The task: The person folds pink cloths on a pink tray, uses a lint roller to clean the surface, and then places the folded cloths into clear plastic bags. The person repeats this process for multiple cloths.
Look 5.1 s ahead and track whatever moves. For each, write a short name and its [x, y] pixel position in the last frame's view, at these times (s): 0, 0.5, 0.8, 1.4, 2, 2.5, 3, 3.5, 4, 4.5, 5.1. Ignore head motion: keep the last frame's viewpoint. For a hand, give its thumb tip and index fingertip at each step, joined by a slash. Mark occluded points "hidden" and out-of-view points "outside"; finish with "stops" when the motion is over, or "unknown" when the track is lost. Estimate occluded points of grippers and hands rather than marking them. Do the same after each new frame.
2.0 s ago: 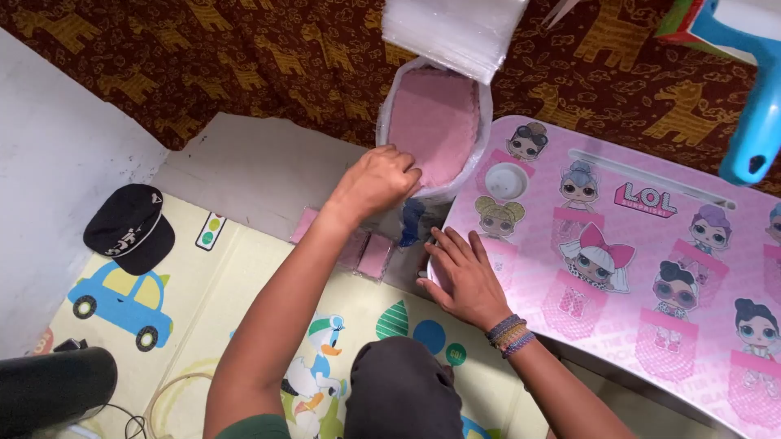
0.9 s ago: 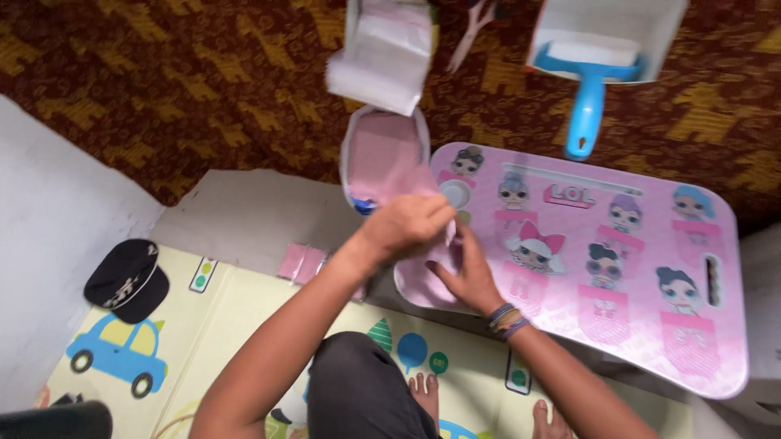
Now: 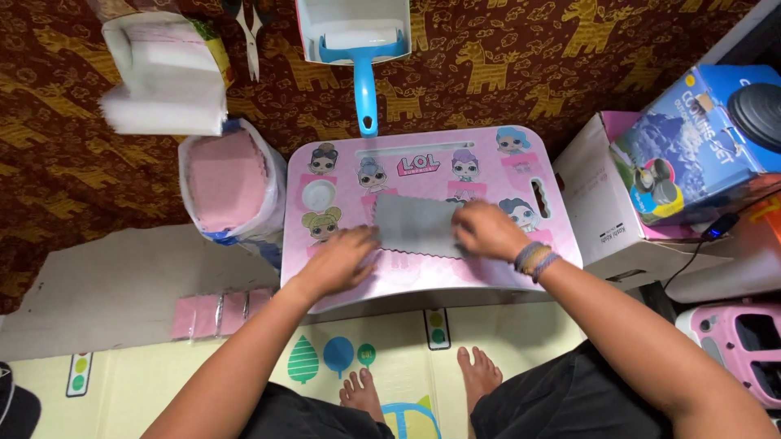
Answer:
pink and grey cloth: [419, 226] [407, 199] [390, 200] stops
blue lint roller: [362, 63] [362, 63] [362, 63] [362, 63] [360, 49] [450, 143] [458, 218] [439, 168] [432, 200] [411, 204] [394, 173]
left hand: [374, 268]/[379, 246] [384, 274]/[385, 246] [383, 273]/[383, 244] [378, 282]/[383, 251] [379, 286]/[388, 257] [380, 280]/[383, 258] [379, 277]/[384, 257] [377, 276]/[381, 256] stops
right hand: [457, 231]/[453, 226] [454, 229]/[452, 214] [454, 228]/[452, 211] [401, 124]/[385, 142] [357, 26]/[335, 53] [455, 174]/[465, 154] [465, 228]/[463, 216] [444, 175]/[442, 166] [437, 217]/[438, 198] [412, 217]/[409, 203] [402, 180]/[399, 170]

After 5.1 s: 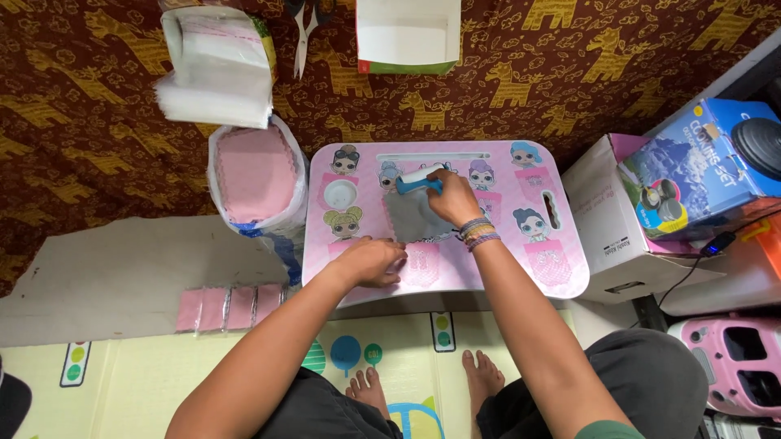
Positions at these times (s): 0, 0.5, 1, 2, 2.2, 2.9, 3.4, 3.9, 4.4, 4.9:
blue lint roller: [422, 183] [424, 236] [402, 188] [406, 215] [394, 194] [417, 245] [437, 224] [423, 185] [442, 239] [456, 217]
left hand: [397, 280]/[402, 263] [388, 272]/[378, 260] [378, 267]/[365, 255] [377, 268]/[363, 256] [377, 267]/[364, 256] [378, 268]/[365, 256] [398, 281]/[400, 260] stops
right hand: [431, 190]/[428, 180] [427, 250]/[424, 237] [405, 201]/[402, 189] [407, 229]/[404, 216] [396, 206]/[393, 195] [420, 266]/[417, 247] [440, 234]/[440, 221] [426, 203]/[426, 187] [447, 262]/[446, 243] [461, 225]/[456, 213]

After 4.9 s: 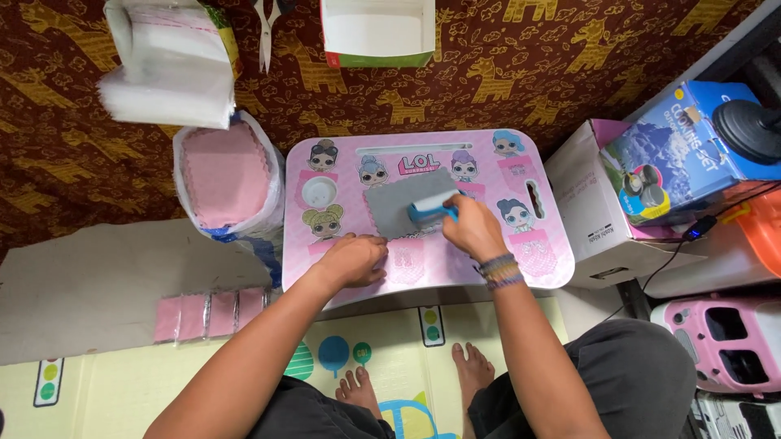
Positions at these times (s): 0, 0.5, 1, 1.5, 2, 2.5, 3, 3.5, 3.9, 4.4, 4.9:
blue lint roller: [439, 210] [421, 172] [441, 217] [458, 218] [431, 171] [441, 189] [460, 227] [460, 235] [500, 141] [381, 28] [388, 57]
right hand: [444, 219]/[439, 207] [428, 187]/[426, 172] [445, 241]/[444, 223] [466, 228]/[461, 215] [443, 178]/[439, 168] [446, 206]/[444, 192] [467, 242]/[464, 228] [458, 224]/[462, 222] [499, 132]/[506, 132] [374, 54]/[380, 40] [428, 64]/[410, 67]

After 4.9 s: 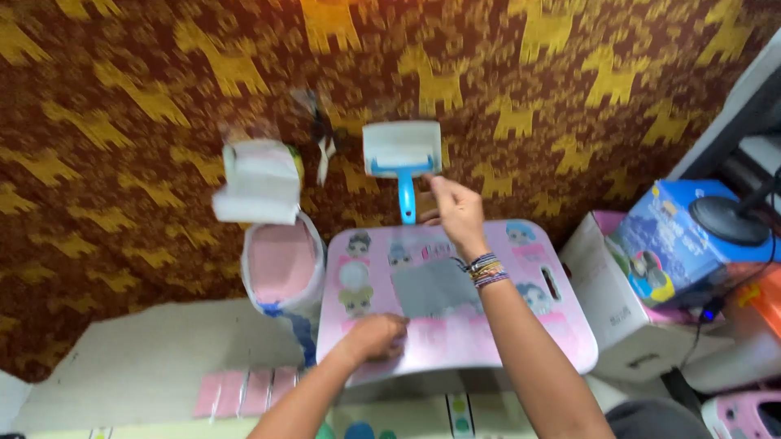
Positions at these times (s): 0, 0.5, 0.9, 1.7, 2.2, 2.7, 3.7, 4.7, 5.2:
pink and grey cloth: [433, 288] [441, 290] [458, 318] [453, 328] [453, 316] stops
left hand: [397, 348]/[397, 341] [394, 323]/[393, 323] [434, 377]/[437, 334] [437, 387]/[435, 359] [439, 346]/[430, 338] [435, 317]/[427, 300] [436, 321]/[427, 292] [435, 319]/[426, 306] [435, 321]/[427, 307]
right hand: [433, 181]/[422, 182] [479, 306]/[465, 289] [472, 353]/[467, 341] [492, 378]/[468, 348] [474, 319]/[473, 315] [475, 307]/[469, 293] [475, 306]/[468, 299] stops

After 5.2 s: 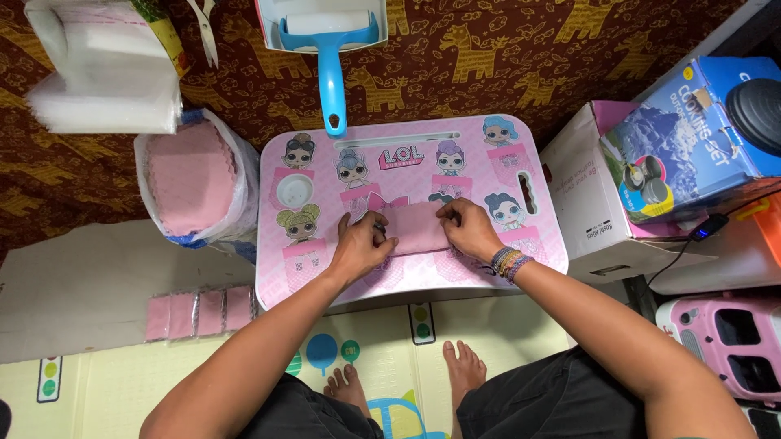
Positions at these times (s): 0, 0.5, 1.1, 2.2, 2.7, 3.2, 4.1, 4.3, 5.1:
pink and grey cloth: [414, 228] [414, 228] [414, 227] [417, 226] [404, 225] [394, 231] [402, 217] stops
left hand: [394, 242]/[386, 226] [395, 243]/[387, 225] [397, 244]/[389, 224] [399, 248]/[395, 222] [395, 263]/[385, 237] [380, 277]/[376, 243] [382, 290]/[382, 246] [385, 291]/[382, 245] [370, 315]/[383, 251]
right hand: [443, 221]/[439, 216] [443, 221]/[440, 216] [444, 224]/[440, 216] [443, 217]/[444, 208] [436, 215]/[432, 196] [408, 251]/[412, 227] [413, 277]/[409, 234] [415, 277]/[414, 228] [377, 108]/[356, 146]

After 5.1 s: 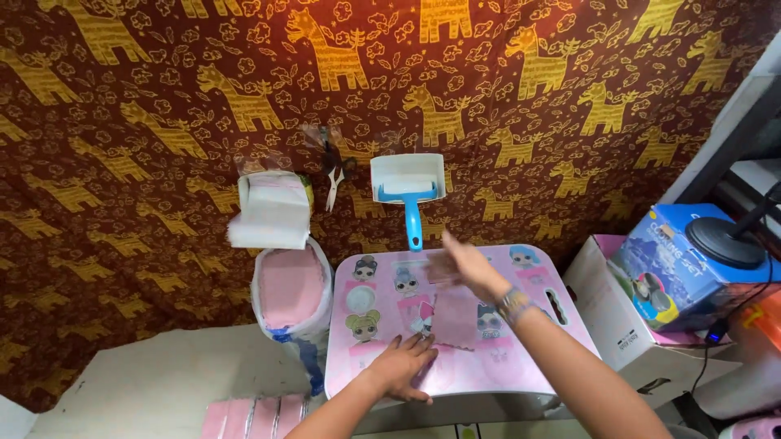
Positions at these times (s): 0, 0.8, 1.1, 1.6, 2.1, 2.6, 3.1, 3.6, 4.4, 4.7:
blue lint roller: [410, 204] [460, 236] [485, 318] [463, 339] [477, 348] [517, 329] [471, 347] [468, 344] [469, 322] [455, 331]
left hand: [429, 405]/[437, 348] [423, 404]/[432, 355] [417, 385]/[418, 349] [393, 351]/[392, 324] [394, 354]/[395, 327] [447, 397]/[452, 354] [465, 418]/[468, 367] [467, 436]/[464, 379] [471, 433]/[473, 373] [469, 432]/[463, 381]
right hand: [444, 233]/[424, 259] [478, 268]/[470, 280] [506, 329]/[503, 332] [478, 344]/[481, 352] [495, 353]/[496, 365] [521, 340]/[516, 344] [467, 361]/[465, 368] [460, 355]/[460, 363] [468, 334]/[468, 347] [455, 346]/[459, 355]

